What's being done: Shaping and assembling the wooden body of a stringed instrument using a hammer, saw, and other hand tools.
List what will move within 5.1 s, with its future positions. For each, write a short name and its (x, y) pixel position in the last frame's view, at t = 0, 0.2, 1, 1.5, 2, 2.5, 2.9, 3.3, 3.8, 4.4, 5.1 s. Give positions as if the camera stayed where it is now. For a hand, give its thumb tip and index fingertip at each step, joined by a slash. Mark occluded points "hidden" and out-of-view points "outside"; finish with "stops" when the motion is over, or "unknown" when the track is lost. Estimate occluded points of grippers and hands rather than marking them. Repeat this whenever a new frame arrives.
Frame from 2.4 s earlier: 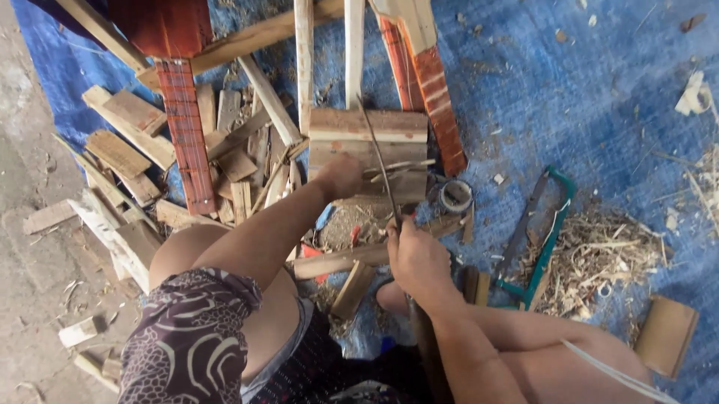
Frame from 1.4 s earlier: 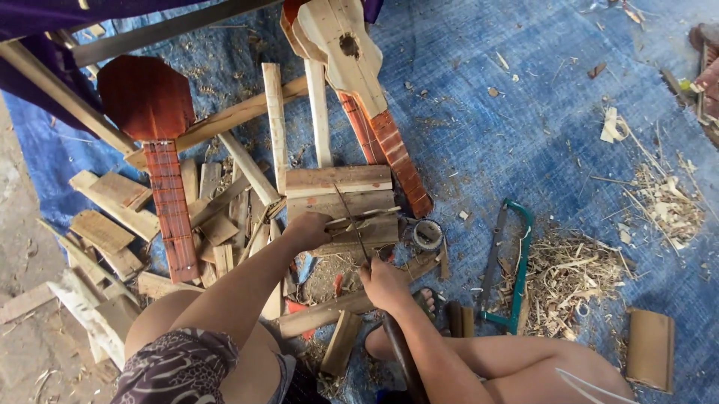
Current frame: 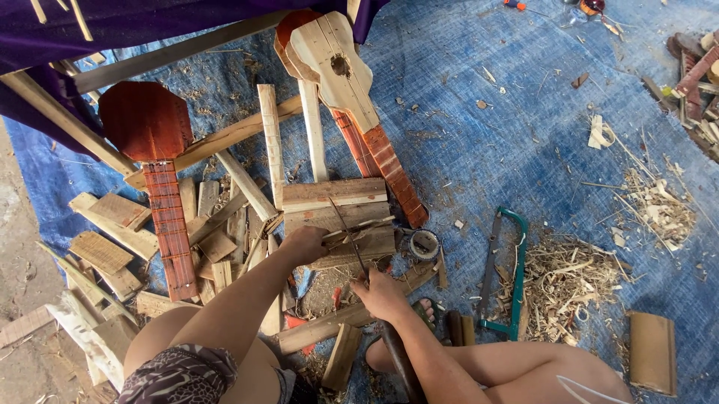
long-handled hooked machete: (364, 269) (364, 269) (369, 269) (368, 270) (372, 270) (362, 275) (375, 264) (366, 264) (369, 263) (364, 267) (388, 250)
right hand: (357, 283)/(361, 286) (356, 284)/(361, 286) (359, 282)/(366, 289) (361, 286)/(369, 293) (362, 288)/(368, 297) (365, 284)/(374, 287) (367, 278)/(363, 281) (358, 274)/(365, 283) (356, 277)/(367, 291) (359, 277)/(369, 287) (373, 261)/(367, 278)

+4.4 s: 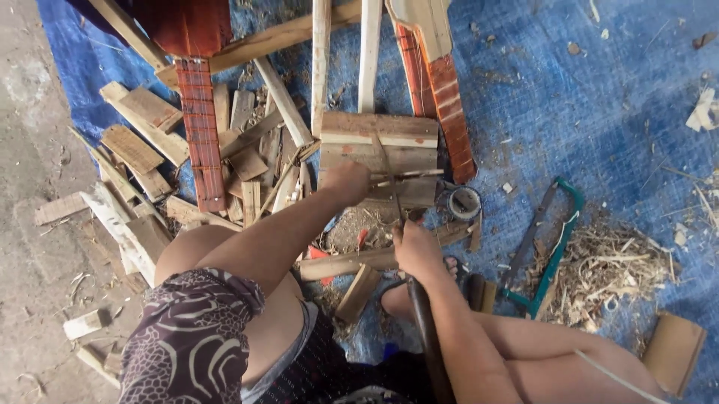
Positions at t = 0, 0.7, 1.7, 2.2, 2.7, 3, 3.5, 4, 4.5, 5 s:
long-handled hooked machete: (401, 219) (435, 207) (425, 207) (407, 212) (397, 218) (403, 211) (416, 215) (404, 216) (386, 219) (390, 218)
bundle of thin wooden sticks: (398, 176) (390, 171) (393, 172) (385, 176) (379, 180) (386, 171) (387, 175) (387, 174) (393, 170) (394, 170)
right hand: (395, 229)/(402, 240) (417, 216)/(407, 232) (409, 213)/(403, 238) (398, 214)/(391, 237) (388, 215)/(388, 250) (391, 218)/(390, 245) (400, 215)/(395, 249) (388, 229)/(386, 245) (391, 235)/(401, 231) (393, 228)/(399, 235)

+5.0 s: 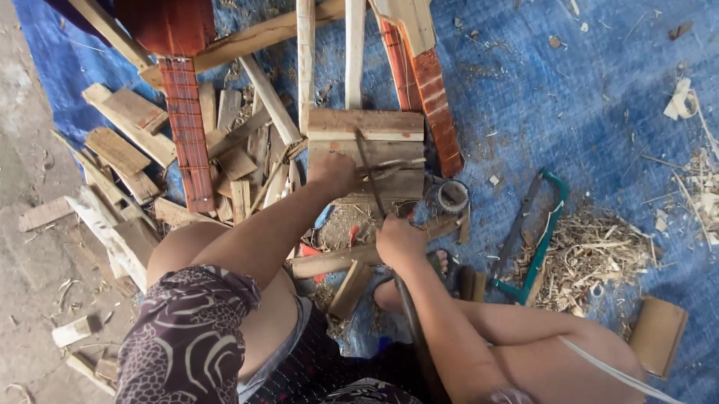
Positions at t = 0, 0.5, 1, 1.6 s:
long-handled hooked machete: (382, 214) (402, 210) (401, 214) (385, 212)
bundle of thin wooden sticks: (384, 167) (379, 174) (380, 173) (399, 171)
left hand: (346, 178)/(341, 180) (345, 184)/(341, 186) (348, 181)/(342, 185) (388, 193)/(379, 185)
right hand: (385, 225)/(391, 231) (387, 218)/(386, 249) (382, 221)/(389, 254) (385, 220)/(387, 235)

